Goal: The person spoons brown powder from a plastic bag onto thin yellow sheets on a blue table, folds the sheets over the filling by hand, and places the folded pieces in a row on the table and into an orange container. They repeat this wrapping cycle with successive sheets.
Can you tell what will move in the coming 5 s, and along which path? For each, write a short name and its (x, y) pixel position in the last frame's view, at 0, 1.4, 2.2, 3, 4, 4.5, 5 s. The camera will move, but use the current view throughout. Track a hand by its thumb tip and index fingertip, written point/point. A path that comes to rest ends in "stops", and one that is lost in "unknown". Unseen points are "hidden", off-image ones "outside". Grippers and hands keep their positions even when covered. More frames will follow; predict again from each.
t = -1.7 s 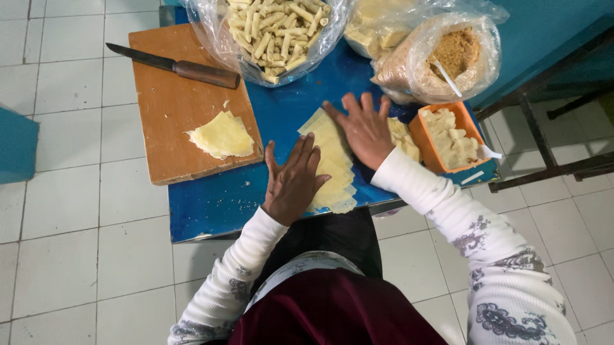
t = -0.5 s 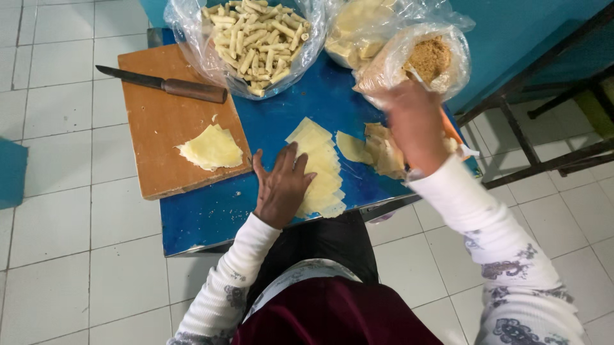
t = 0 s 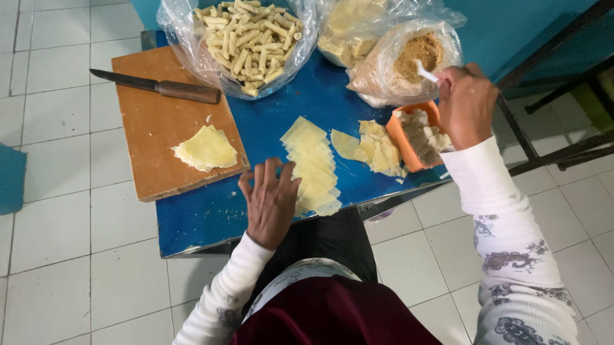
white plastic spoon: (427, 74) (428, 76) (334, 190) (329, 201) (418, 78) stops
left hand: (299, 183)/(292, 165) (303, 205)/(289, 191) (305, 210)/(293, 197) (304, 202)/(302, 200) (322, 214)/(316, 196) (320, 211)/(317, 198) (318, 211)/(317, 200)
right hand: (440, 82)/(436, 78) (448, 81)/(443, 76) (364, 191)/(357, 187) (365, 208)/(359, 204) (345, 221)/(344, 210) (341, 212)/(340, 201) (335, 210)/(331, 193)

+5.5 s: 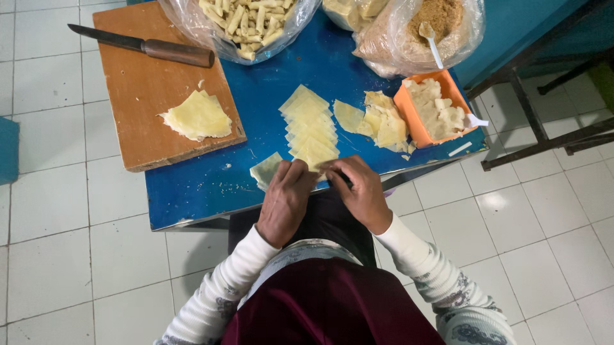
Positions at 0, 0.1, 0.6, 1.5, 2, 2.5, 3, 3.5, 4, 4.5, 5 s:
thin yellow wrapper sheet: (319, 173) (320, 173) (317, 175) (317, 174) (319, 173) (317, 173) (319, 164) (312, 147) hidden hidden hidden
left hand: (313, 186)/(318, 173) (309, 180)/(316, 172) (305, 174)/(311, 172) (310, 173)/(312, 173) (313, 176)/(316, 169) (314, 174)/(314, 166) (311, 189)/(314, 168) (317, 198)/(315, 171) (321, 195)/(316, 172) (308, 175)/(295, 169) (304, 174)/(291, 167)
right hand: (328, 175)/(325, 167) (327, 174)/(326, 168) (324, 184)/(324, 172) (321, 181)/(325, 173) (322, 174)/(324, 168) (321, 173)/(324, 164) (336, 165)/(317, 150) (320, 159)/(313, 132) (337, 2)/outside (439, 56)/(444, 46) (459, 52)/(454, 42)

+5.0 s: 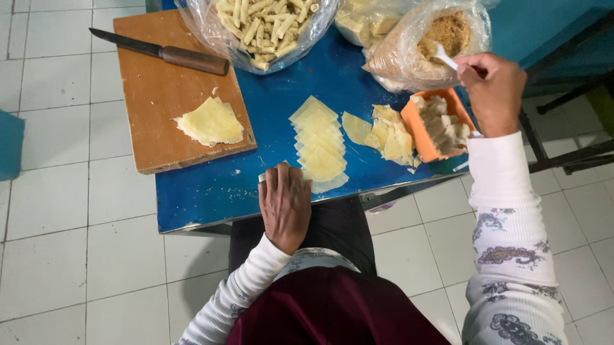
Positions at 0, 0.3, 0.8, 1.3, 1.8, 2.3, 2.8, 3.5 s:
white plastic spoon: (445, 57) (454, 57) (456, 58) (432, 79) (336, 171) (331, 175) (421, 94) (443, 61)
left hand: (309, 182)/(297, 175) (307, 181)/(297, 178) (305, 181)/(297, 177) (304, 183)/(295, 176) (302, 183)/(295, 176) (301, 180)/(298, 177) (306, 182)/(306, 178) (306, 182)/(308, 168)
right hand: (464, 70)/(459, 61) (473, 74)/(469, 64) (477, 76)/(474, 69) (455, 99)/(450, 91) (361, 175)/(357, 168) (368, 180)/(357, 174) (448, 116)/(443, 117) (347, 180)/(350, 174)

